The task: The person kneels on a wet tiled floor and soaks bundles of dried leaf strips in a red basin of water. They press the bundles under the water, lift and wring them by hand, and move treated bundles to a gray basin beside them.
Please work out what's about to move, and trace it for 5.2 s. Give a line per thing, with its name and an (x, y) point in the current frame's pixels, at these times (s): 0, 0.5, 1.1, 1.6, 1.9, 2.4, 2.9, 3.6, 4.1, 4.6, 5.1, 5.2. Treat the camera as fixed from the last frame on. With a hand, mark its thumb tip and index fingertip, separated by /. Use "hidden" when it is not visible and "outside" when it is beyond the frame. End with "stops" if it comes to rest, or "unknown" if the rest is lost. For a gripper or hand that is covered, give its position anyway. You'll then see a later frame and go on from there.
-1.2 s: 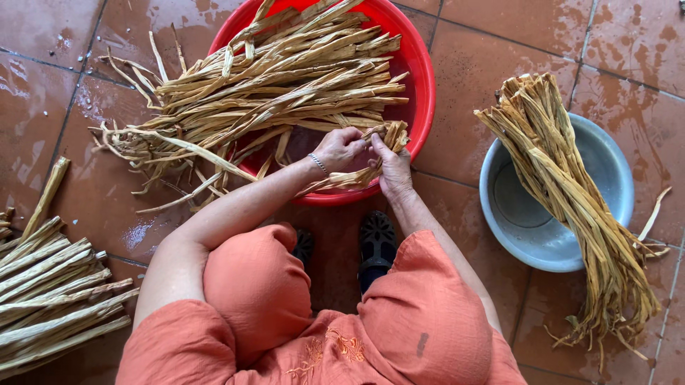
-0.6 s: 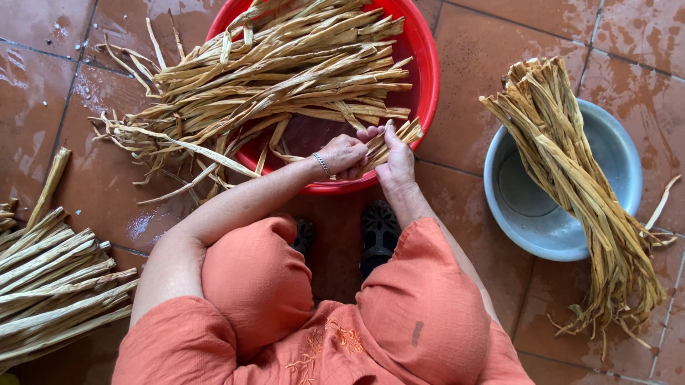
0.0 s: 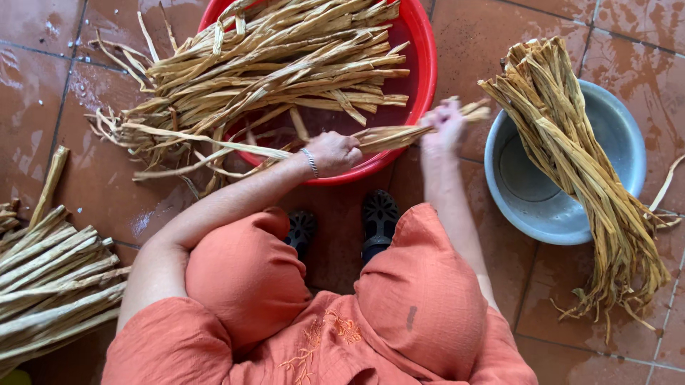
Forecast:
small bunch of dried leaf strips: (359, 142) (361, 139) (338, 152) (320, 154) (334, 152) (337, 156) (339, 163) (353, 138) (357, 135) (348, 138) (322, 157) (318, 156)
left hand: (355, 152)/(351, 156) (308, 160)/(305, 158) (315, 152)/(322, 135) (293, 74)/(289, 65) (316, 91)/(310, 91) (357, 123)/(359, 126) (359, 131)/(365, 141) (355, 152)/(352, 153) (316, 160)/(311, 159) (332, 155)/(335, 111) (377, 149)/(374, 133) (373, 148)/(374, 140)
right hand: (464, 92)/(453, 99) (525, 97)/(512, 99) (370, 112)/(368, 109) (361, 113)/(359, 113) (387, 96)/(387, 97) (372, 109)/(368, 107) (380, 110)/(373, 114) (452, 97)/(444, 99) (503, 97)/(499, 98) (423, 88)/(421, 85) (376, 114)/(369, 102) (376, 112)/(374, 95)

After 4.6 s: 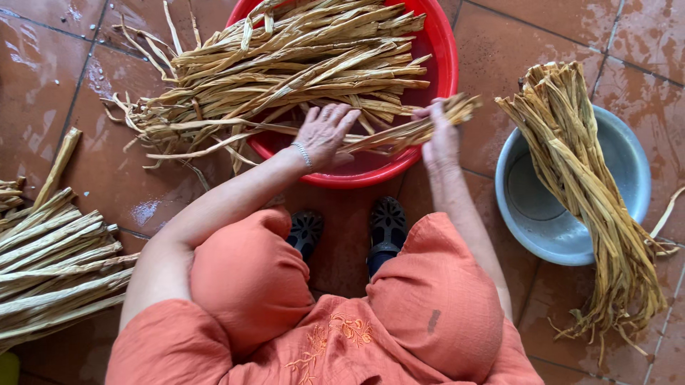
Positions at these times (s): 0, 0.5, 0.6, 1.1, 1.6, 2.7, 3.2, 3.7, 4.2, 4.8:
small bunch of dried leaf strips: (362, 143) (335, 159) (331, 158) (330, 155) (311, 145) (315, 146) (323, 139) (362, 128) (372, 127) (386, 129)
left hand: (345, 158)/(351, 116) (389, 156)/(387, 141) (386, 155)/(387, 147) (379, 149)/(382, 139) (356, 156)/(359, 142) (308, 156)/(300, 149) (402, 150)/(407, 116) (364, 138)/(358, 130) (331, 145)/(323, 136) (332, 158)/(328, 150)
right hand: (441, 100)/(439, 97) (393, 122)/(387, 110) (394, 120)/(393, 103) (390, 132)/(401, 92) (379, 144)/(383, 132) (379, 146)/(377, 145) (412, 131)/(407, 122) (485, 102)/(481, 89) (556, 109)/(560, 96) (562, 109)/(565, 89)

